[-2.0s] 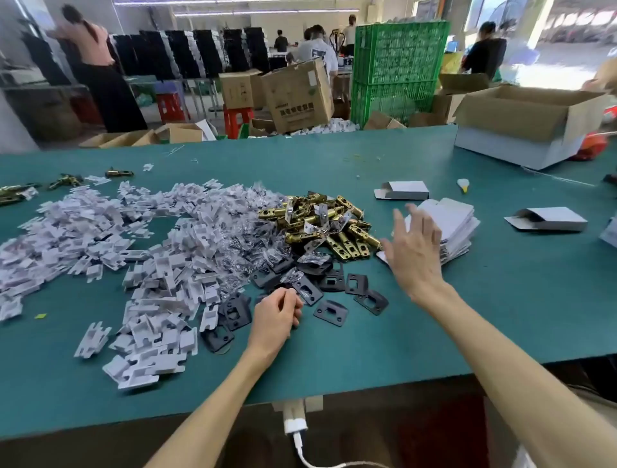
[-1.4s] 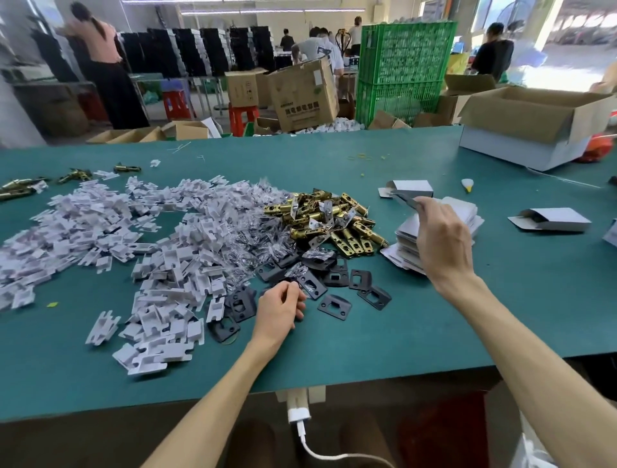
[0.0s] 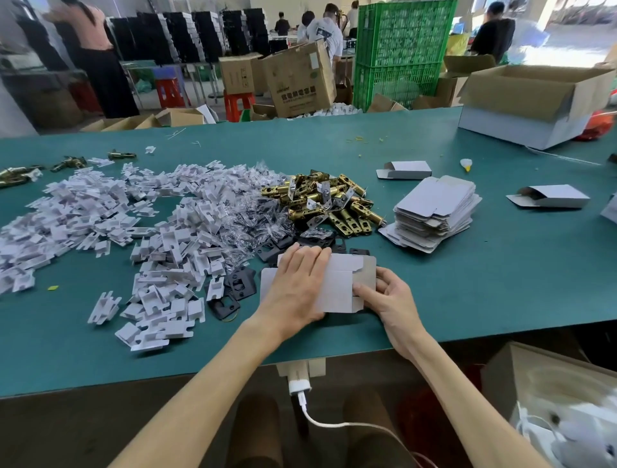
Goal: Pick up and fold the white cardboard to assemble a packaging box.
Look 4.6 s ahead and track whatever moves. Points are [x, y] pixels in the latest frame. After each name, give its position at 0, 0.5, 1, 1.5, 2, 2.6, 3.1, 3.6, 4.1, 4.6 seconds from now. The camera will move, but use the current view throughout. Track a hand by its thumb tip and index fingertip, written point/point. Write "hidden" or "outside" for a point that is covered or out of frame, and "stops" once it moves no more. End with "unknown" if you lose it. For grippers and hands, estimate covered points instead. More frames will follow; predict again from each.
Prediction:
white cardboard packaging box: [320, 283] [322, 282] [321, 283] [321, 281] [353, 295] [340, 293] [334, 297] [330, 302] [330, 285] [330, 296]
left hand: [322, 313]/[323, 248] [335, 309]/[329, 242] [333, 319]/[330, 244] [335, 309]/[329, 261] [354, 287]/[341, 276] [344, 289]/[344, 289] [321, 273]/[334, 288] [318, 276]/[326, 280] [320, 282]/[327, 282] [310, 268]/[306, 246]
right hand: [353, 284]/[360, 269] [355, 284]/[359, 270] [347, 285]/[353, 268] [355, 278]/[350, 273] [364, 276]/[357, 276] [354, 273]/[352, 274] [342, 281]/[350, 275] [348, 280]/[346, 281] [349, 281]/[347, 287] [337, 285]/[345, 264]

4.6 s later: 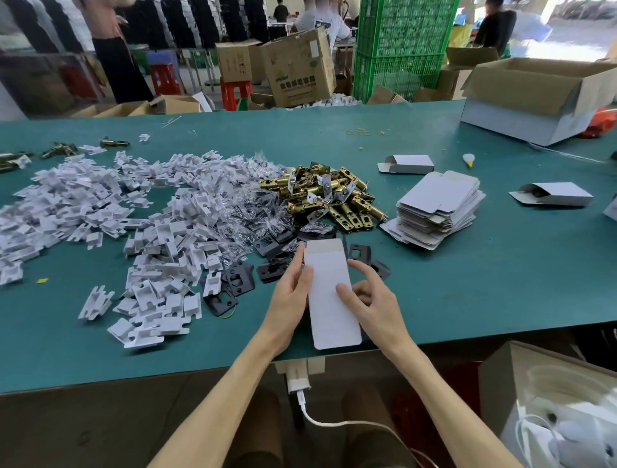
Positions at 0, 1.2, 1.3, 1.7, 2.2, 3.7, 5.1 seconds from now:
white cardboard packaging box: [331, 294] [353, 324] [353, 325] [355, 327] [356, 329] [350, 278] [346, 272]
left hand: [311, 265]/[307, 242] [325, 276]/[334, 276] [326, 278]/[335, 277] [326, 276]/[339, 276] [327, 278]/[339, 273] [306, 265]/[305, 251] [298, 265]/[305, 255]
right hand: [339, 283]/[347, 261] [358, 277]/[350, 277] [358, 277]/[352, 279] [356, 277]/[349, 278] [351, 278]/[349, 279] [400, 255]/[368, 262] [363, 281]/[359, 274]

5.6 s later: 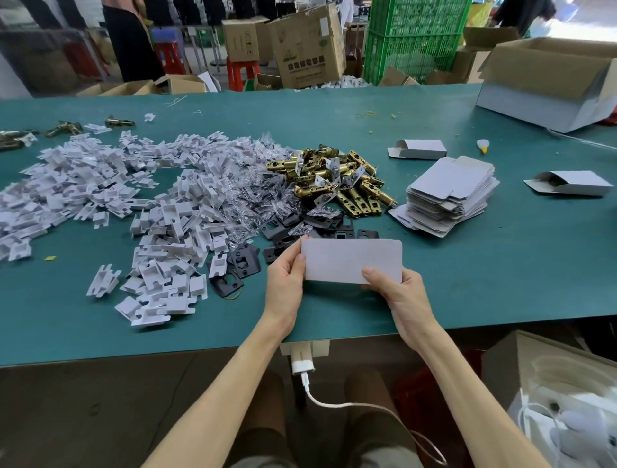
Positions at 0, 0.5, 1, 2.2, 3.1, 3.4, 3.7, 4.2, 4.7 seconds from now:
white cardboard packaging box: [351, 261] [354, 257] [356, 258] [345, 257] [353, 256] [304, 235] [309, 245] [300, 241] [295, 237]
left hand: [302, 255]/[306, 238] [305, 250]/[308, 231] [313, 254]/[308, 234] [301, 254]/[300, 236] [326, 276]/[329, 247] [299, 265]/[294, 250] [306, 271]/[301, 242] [298, 261]/[294, 244] [294, 258]/[289, 242]
right hand: [366, 269]/[362, 263] [369, 267]/[364, 261] [368, 266]/[364, 263] [351, 278]/[354, 269] [350, 278]/[359, 250] [356, 271]/[365, 247] [352, 273]/[355, 259] [343, 250]/[344, 244] [319, 191]/[325, 183]

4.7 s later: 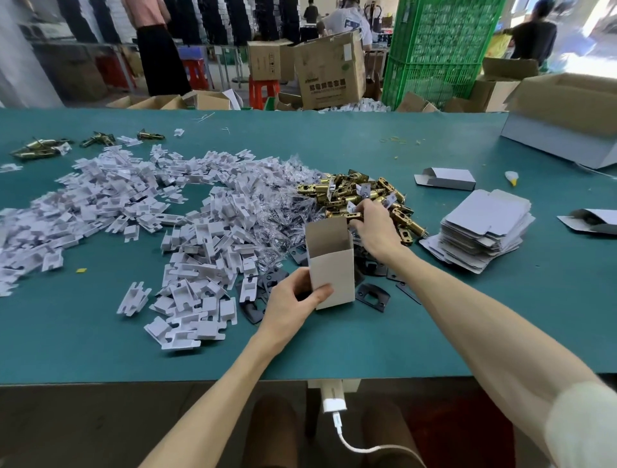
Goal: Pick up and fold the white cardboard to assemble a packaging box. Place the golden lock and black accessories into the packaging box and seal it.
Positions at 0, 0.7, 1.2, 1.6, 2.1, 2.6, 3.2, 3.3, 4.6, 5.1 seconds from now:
white cardboard packaging box: [331, 265] [336, 268] [340, 270] [341, 271] [337, 271] [344, 275] [344, 277] [345, 277] [341, 291] [342, 269]
golden lock latch: hidden hidden [342, 215] [334, 197] [380, 272] [389, 263] [337, 247] [341, 246] hidden hidden
left hand: [329, 286]/[324, 269] [334, 288]/[330, 271] [335, 292]/[332, 273] [337, 292]/[333, 273] [337, 291]/[330, 275] [344, 298]/[341, 280] [344, 297]/[340, 279] [344, 298]/[341, 280] [343, 298]/[338, 291] [341, 295]/[333, 299]
right hand: [353, 218]/[358, 210] [343, 219]/[354, 215] [341, 211]/[343, 215] [329, 182]/[334, 176] [375, 257]/[385, 260] [388, 251]/[393, 248] [337, 224]/[343, 220] [338, 222]/[344, 218] [294, 231]/[298, 228] [254, 286]/[248, 282]

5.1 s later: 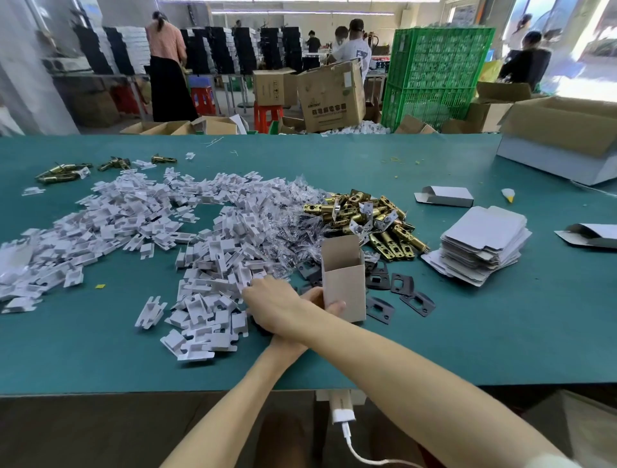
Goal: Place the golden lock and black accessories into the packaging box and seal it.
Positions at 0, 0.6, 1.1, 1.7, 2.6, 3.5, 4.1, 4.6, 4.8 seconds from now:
white plastic insert: hidden [248, 282] [285, 261] [356, 257] hidden hidden hidden hidden hidden
black strike plate: [379, 310] [379, 310] [379, 310] [379, 310] [379, 310] [377, 313] [390, 297] [382, 296] [375, 253]
left hand: [343, 306]/[336, 310] [338, 300]/[328, 306] [325, 304]/[323, 294] [343, 304]/[336, 288] [339, 302]/[334, 288] stops
right hand: [262, 298]/[256, 295] [267, 300]/[258, 293] [301, 267]/[284, 255] [352, 257]/[344, 256] [375, 256]/[372, 253] [371, 313]/[385, 305] [375, 305]/[384, 298] [385, 296]/[386, 294] [380, 258]/[380, 249]

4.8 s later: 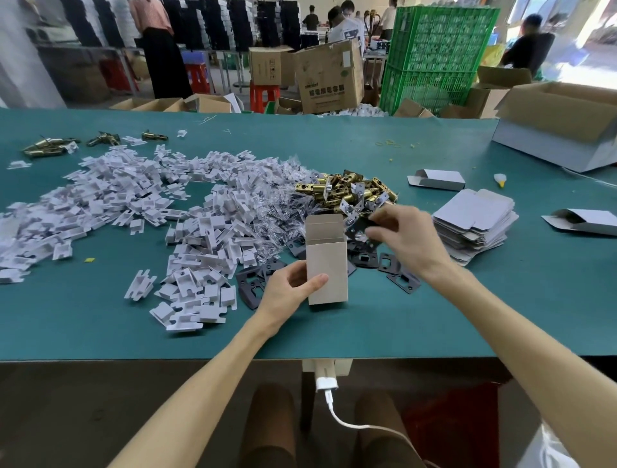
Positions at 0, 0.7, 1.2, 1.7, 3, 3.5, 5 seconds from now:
black strike plate: [362, 230] [322, 241] hidden hidden hidden hidden hidden
small clear bag of screws: hidden hidden hidden hidden [324, 223] [317, 234] hidden
left hand: [324, 275]/[321, 263] [326, 276]/[322, 264] [326, 276]/[321, 265] [317, 281]/[309, 287] [322, 273]/[319, 264] [322, 272]/[317, 263] [314, 264]/[304, 235]
right hand: [367, 233]/[367, 225] [327, 236]/[319, 232] [339, 232]/[329, 241] [266, 234]/[261, 229] [331, 216]/[318, 219] [321, 227]/[313, 226] [338, 261]/[345, 232]

